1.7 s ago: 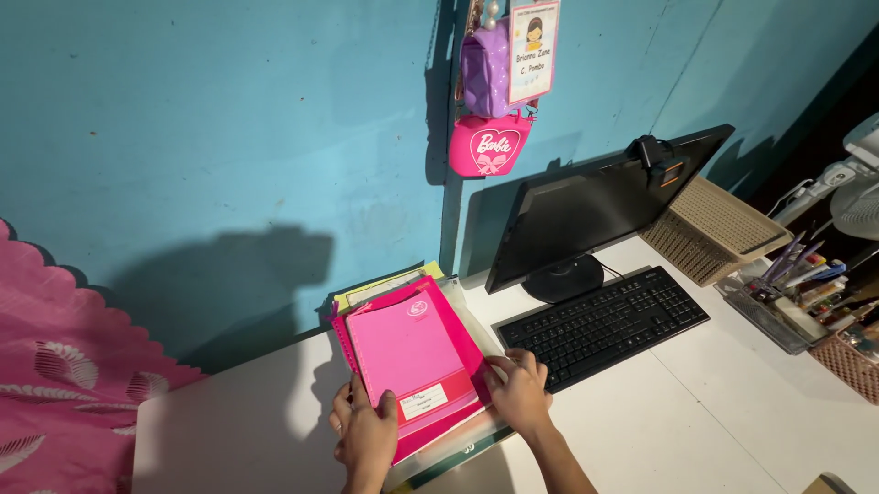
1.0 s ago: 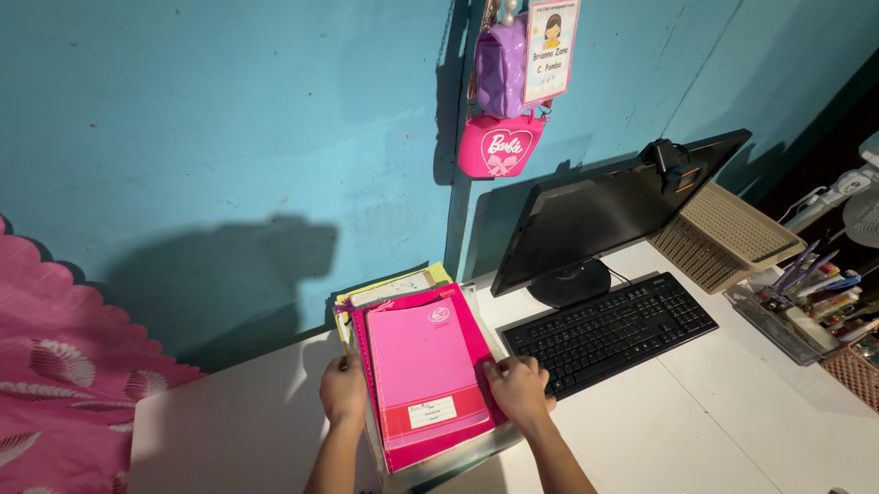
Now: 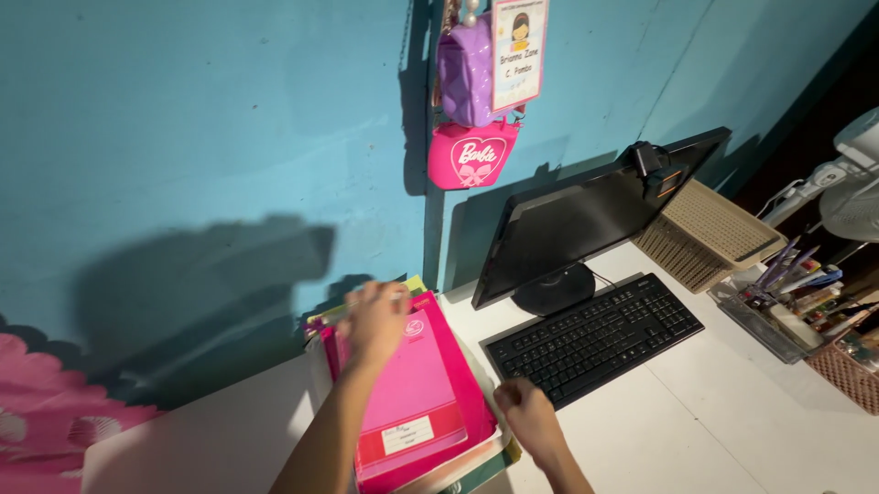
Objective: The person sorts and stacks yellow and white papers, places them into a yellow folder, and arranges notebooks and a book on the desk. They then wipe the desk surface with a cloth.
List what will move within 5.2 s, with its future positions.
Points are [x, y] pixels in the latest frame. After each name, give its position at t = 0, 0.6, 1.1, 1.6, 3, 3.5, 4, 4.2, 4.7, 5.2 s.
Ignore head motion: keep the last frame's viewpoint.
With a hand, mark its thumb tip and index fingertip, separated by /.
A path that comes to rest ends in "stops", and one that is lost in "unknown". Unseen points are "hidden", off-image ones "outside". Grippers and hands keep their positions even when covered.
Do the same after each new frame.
stack of pink notebooks and folders: [407, 388] [427, 380] [402, 388] [395, 389] [409, 407] stops
left hand: [405, 301]/[400, 296] [442, 289]/[437, 285] [348, 389]/[339, 386] [388, 446]/[361, 410] outside outside outside outside outside outside
right hand: [499, 389]/[500, 388] [507, 419]/[515, 430] [501, 406]/[503, 403] [465, 401]/[484, 395] outside outside outside outside outside outside

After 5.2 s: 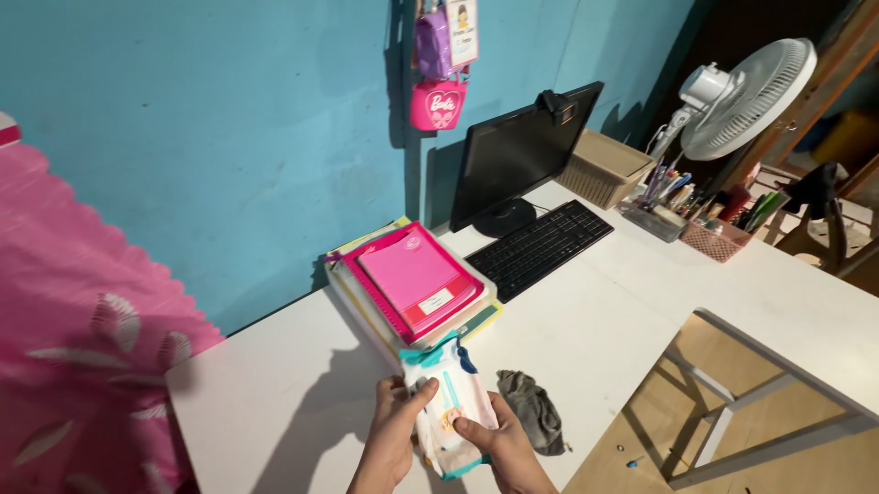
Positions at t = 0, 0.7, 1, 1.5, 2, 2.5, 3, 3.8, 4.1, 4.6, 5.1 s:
dark gray cloth: [533, 409] [533, 409] [533, 409] [533, 409] [533, 409] [533, 409] [533, 409] [506, 410] [465, 425] [451, 426] hidden
white and teal wet wipes pack: [449, 406] [425, 278] [415, 279] [432, 272] stops
crumpled dirty white wipe: hidden hidden hidden hidden outside outside [404, 479] [408, 460] [429, 437] [511, 409] [682, 312]
small yellow eraser-like piece: outside outside outside outside outside hidden hidden hidden [435, 442] hidden hidden
left hand: [431, 382]/[413, 378] [411, 259]/[395, 259] [411, 278]/[385, 276] [390, 408]/[373, 396] outside outside [430, 477]/[420, 470] [399, 449]/[421, 447] [414, 438]/[439, 427] [479, 409]/[500, 409] [604, 350]/[602, 352]
right hand: [457, 416]/[463, 394] [532, 395]/[528, 402] [531, 406]/[528, 411] [483, 457]/[476, 452] outside outside/[414, 484] [426, 491]/[425, 463] [498, 446]/[496, 407] [474, 438]/[475, 421] [518, 408]/[522, 407] [615, 355]/[612, 353]

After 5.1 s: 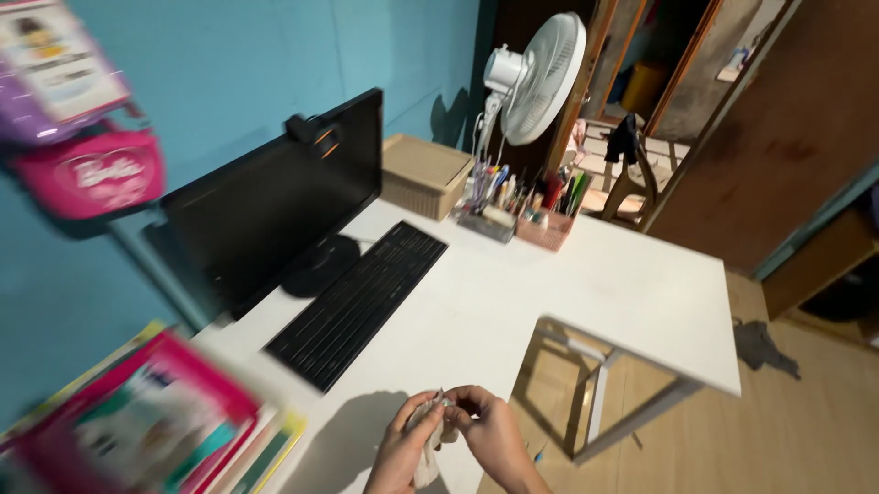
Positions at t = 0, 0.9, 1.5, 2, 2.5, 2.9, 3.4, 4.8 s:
dark gray cloth: hidden hidden hidden hidden outside [361, 473] outside outside
crumpled dirty white wipe: [433, 442] [468, 304] [453, 315] [370, 405] outside outside outside outside
left hand: [437, 403]/[441, 398] [472, 285]/[471, 292] [453, 294]/[454, 302] [358, 384]/[363, 384] outside outside outside outside
right hand: [447, 408]/[446, 403] [553, 243]/[548, 246] [531, 256]/[524, 255] [431, 376]/[419, 379] outside [386, 493]/[373, 460] outside outside

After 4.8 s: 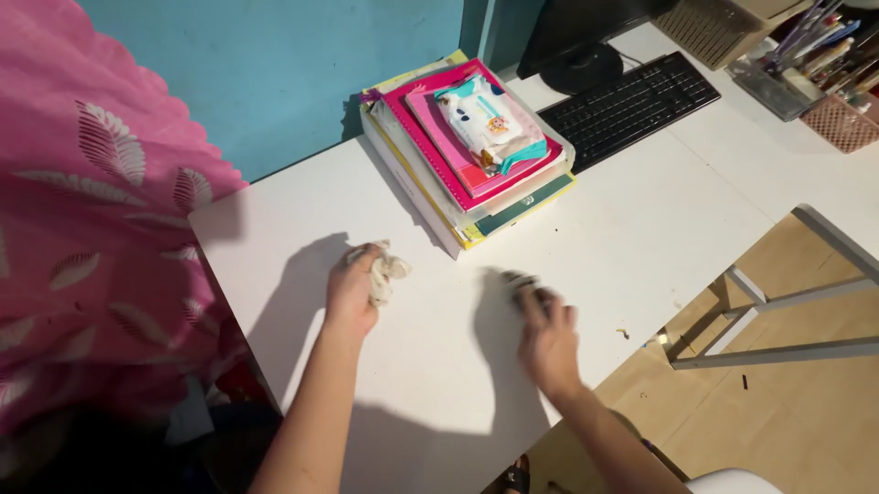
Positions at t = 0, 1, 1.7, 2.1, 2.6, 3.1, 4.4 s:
dark gray cloth: [527, 294] hidden [332, 319] [390, 177] [533, 278] [450, 353] [474, 330]
crumpled dirty white wipe: [385, 273] [337, 269] [308, 269] [307, 272] [399, 289] [421, 286] [466, 273]
left hand: [376, 247]/[380, 243] [319, 246]/[327, 240] [285, 247]/[294, 241] [283, 245]/[292, 242] [385, 262]/[391, 259] [411, 261]/[417, 259] [459, 245]/[460, 241]
right hand: [536, 332]/[526, 292] [357, 426]/[341, 401] [314, 370]/[310, 329] [381, 209]/[386, 178] [532, 309]/[536, 273] [466, 383]/[447, 354] [479, 370]/[457, 345]

